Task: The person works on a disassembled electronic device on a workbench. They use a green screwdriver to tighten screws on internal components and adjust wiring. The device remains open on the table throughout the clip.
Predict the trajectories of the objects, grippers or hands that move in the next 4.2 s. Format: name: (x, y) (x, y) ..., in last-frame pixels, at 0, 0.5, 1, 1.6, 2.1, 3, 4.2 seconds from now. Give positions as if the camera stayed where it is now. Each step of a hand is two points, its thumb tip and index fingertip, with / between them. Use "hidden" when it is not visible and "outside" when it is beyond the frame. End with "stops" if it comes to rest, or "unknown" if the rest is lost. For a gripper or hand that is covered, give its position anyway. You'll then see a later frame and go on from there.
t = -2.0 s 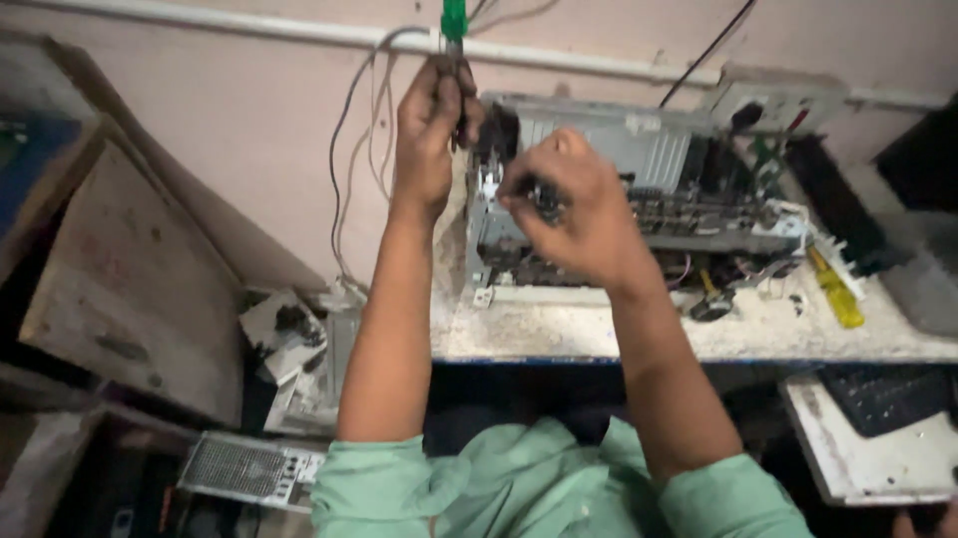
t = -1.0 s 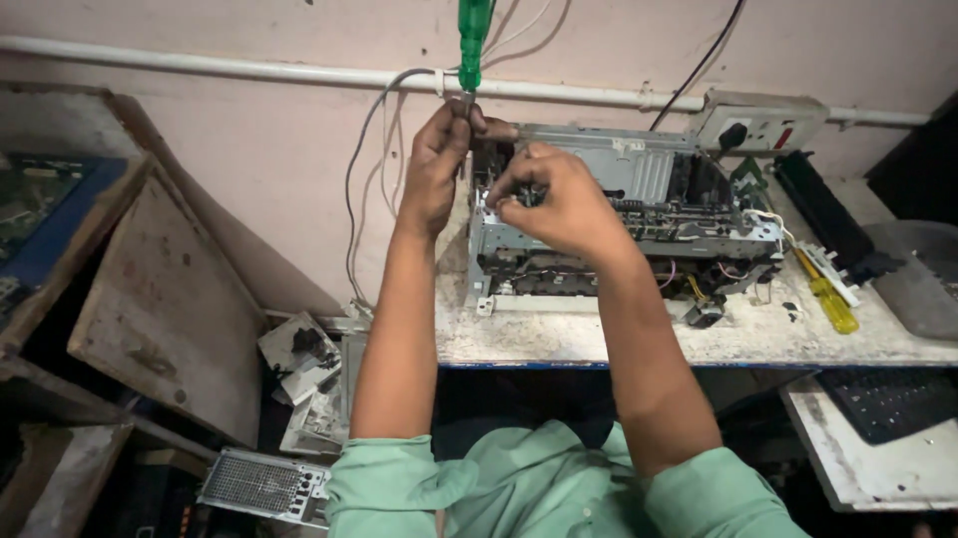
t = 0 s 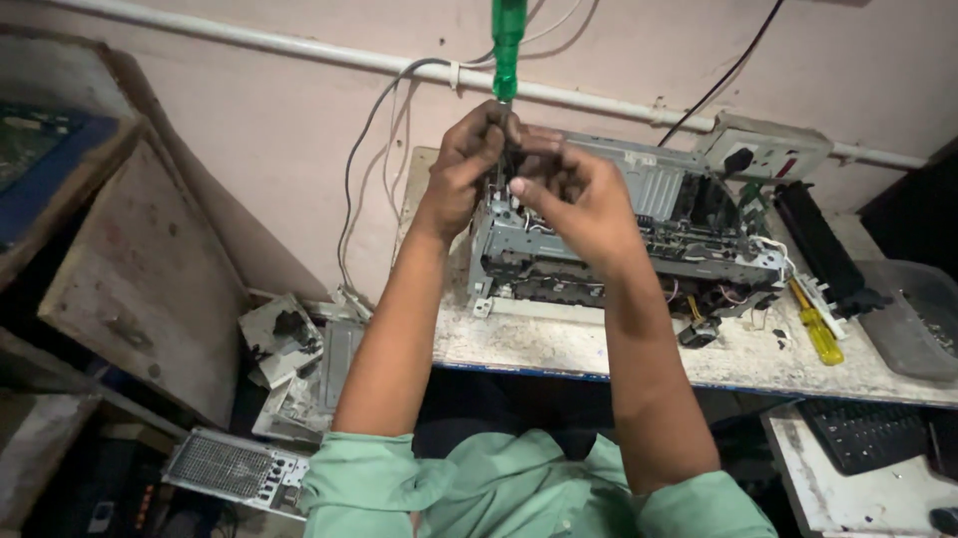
large green-handled screwdriver: (504, 87) (540, 99) (582, 96) (581, 79) (587, 73) (559, 96) (557, 113)
left hand: (502, 129)/(513, 139) (519, 140)/(538, 142) (545, 159)/(547, 189) (532, 163)/(533, 191) (535, 170)/(537, 194) (529, 164)/(534, 172) (541, 176)/(546, 172)
right hand: (515, 189)/(520, 164) (557, 114)/(560, 76) (605, 50)/(603, 37) (574, 60)/(630, 9) (567, 72)/(649, 12) (529, 107)/(605, 17) (548, 163)/(582, 125)

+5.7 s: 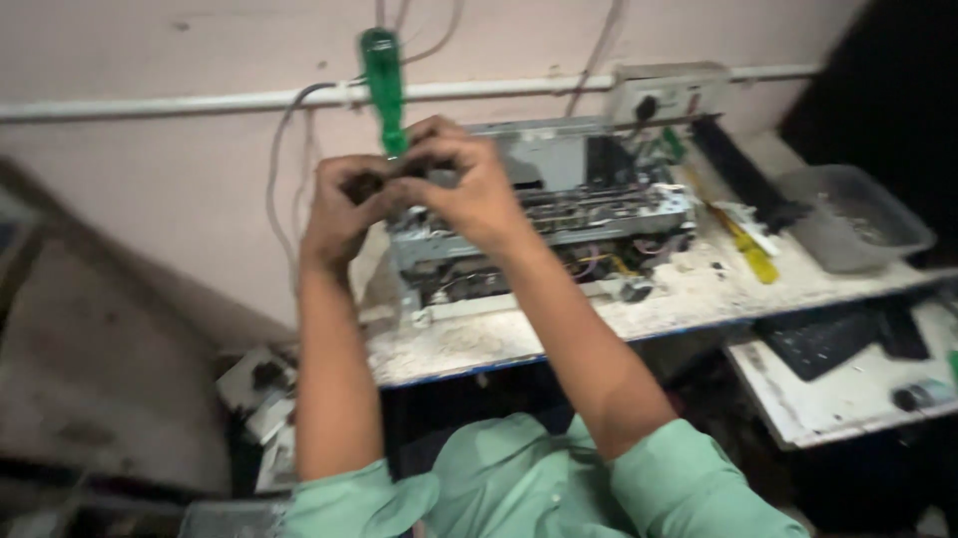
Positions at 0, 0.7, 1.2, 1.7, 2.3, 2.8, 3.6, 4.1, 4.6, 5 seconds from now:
large green-handled screwdriver: (394, 142) (401, 128) (393, 121) (405, 121) (397, 121) (384, 121) (398, 128) (393, 121) (398, 118) (395, 111)
left hand: (406, 189)/(403, 177) (409, 196)/(402, 181) (417, 189)/(406, 173) (410, 199)/(395, 170) (401, 197)/(413, 192) (397, 200)/(398, 181) (412, 206)/(392, 190) (413, 199)/(421, 208) stops
right hand: (395, 193)/(396, 173) (385, 177)/(399, 173) (395, 174)/(395, 169) (391, 177)/(411, 171) (399, 168)/(377, 168) (385, 175)/(384, 160) (391, 176)/(403, 167) (505, 133)/(528, 109) (641, 143)/(667, 116) (622, 141)/(646, 102)

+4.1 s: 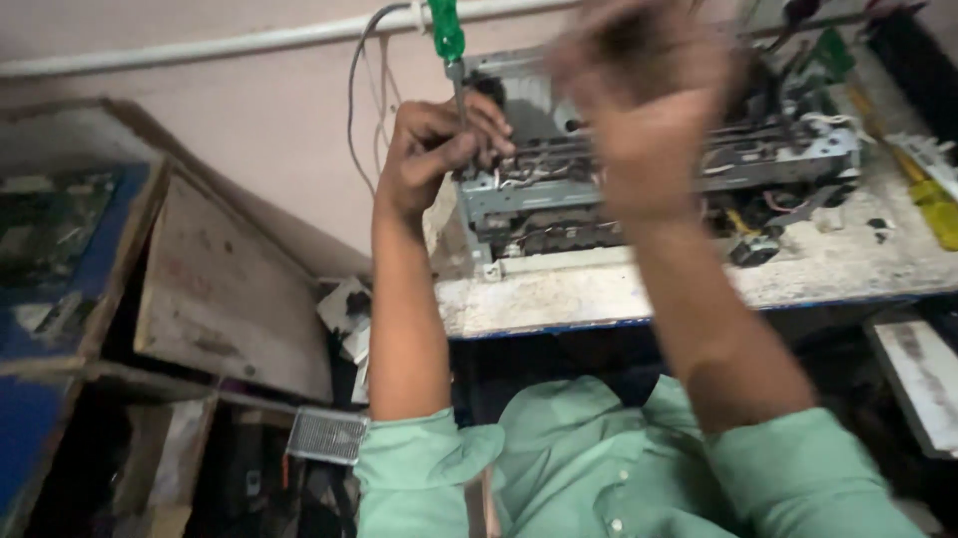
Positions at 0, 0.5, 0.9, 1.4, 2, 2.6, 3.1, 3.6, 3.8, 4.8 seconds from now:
large green-handled screwdriver: (451, 48) (451, 44) (445, 39) (446, 69) (434, 42) (449, 60) (449, 65) (457, 76) (578, 83) (841, 183)
left hand: (473, 149)/(486, 159) (479, 144)/(492, 158) (477, 143)/(489, 161) (464, 151)/(480, 172) (484, 137)/(491, 167) (490, 150)/(492, 170) (493, 159)/(489, 167) (499, 166)/(495, 168) (450, 162)/(501, 146) (550, 50)/(544, 66)
right hand: (593, 58)/(630, 19) (809, 62)/(863, 14) (779, 61)/outside (619, 99)/(664, 26) (475, 15)/outside (433, 34)/outside unknown

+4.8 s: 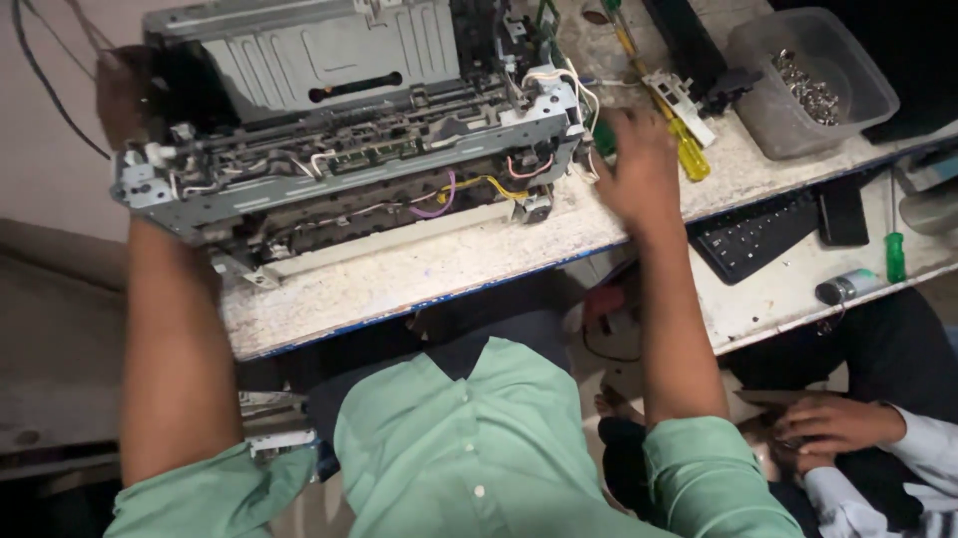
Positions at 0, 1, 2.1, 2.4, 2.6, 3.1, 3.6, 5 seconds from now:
large green-handled screwdriver: (602, 131) hidden (584, 106) stops
open printer chassis: (356, 138) (350, 100) (374, 102) (374, 102) (375, 120) (357, 114) (364, 123) (360, 108)
left hand: (146, 15)/(163, 37) outside/(166, 10) outside (358, 122)/(291, 27) (417, 141)/(346, 74) (367, 135)/(313, 82) (358, 124)/(303, 77) (355, 105)/(294, 74)
right hand: (593, 156)/(605, 112) outside outside outside outside/(596, 35) (592, 165)/(595, 71) (596, 217)/(591, 61) (648, 140)/(635, 144)

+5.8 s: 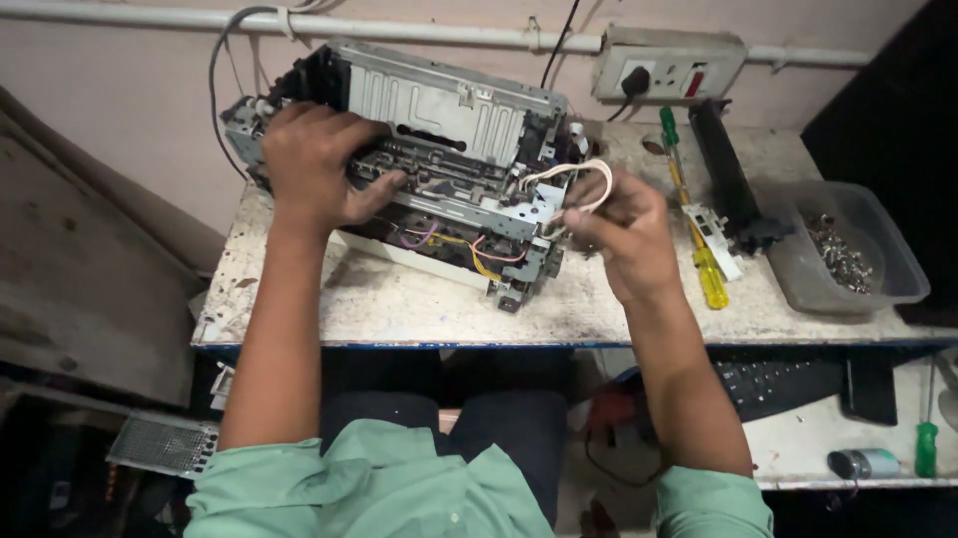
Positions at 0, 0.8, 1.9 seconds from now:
white wire bundle: (596, 169) (587, 166) (562, 178)
left hand: (408, 170)/(376, 140) (397, 174)/(363, 145) (458, 295)/(445, 282)
right hand: (570, 216)/(583, 200) (571, 205)/(575, 194) (558, 225)/(568, 218)

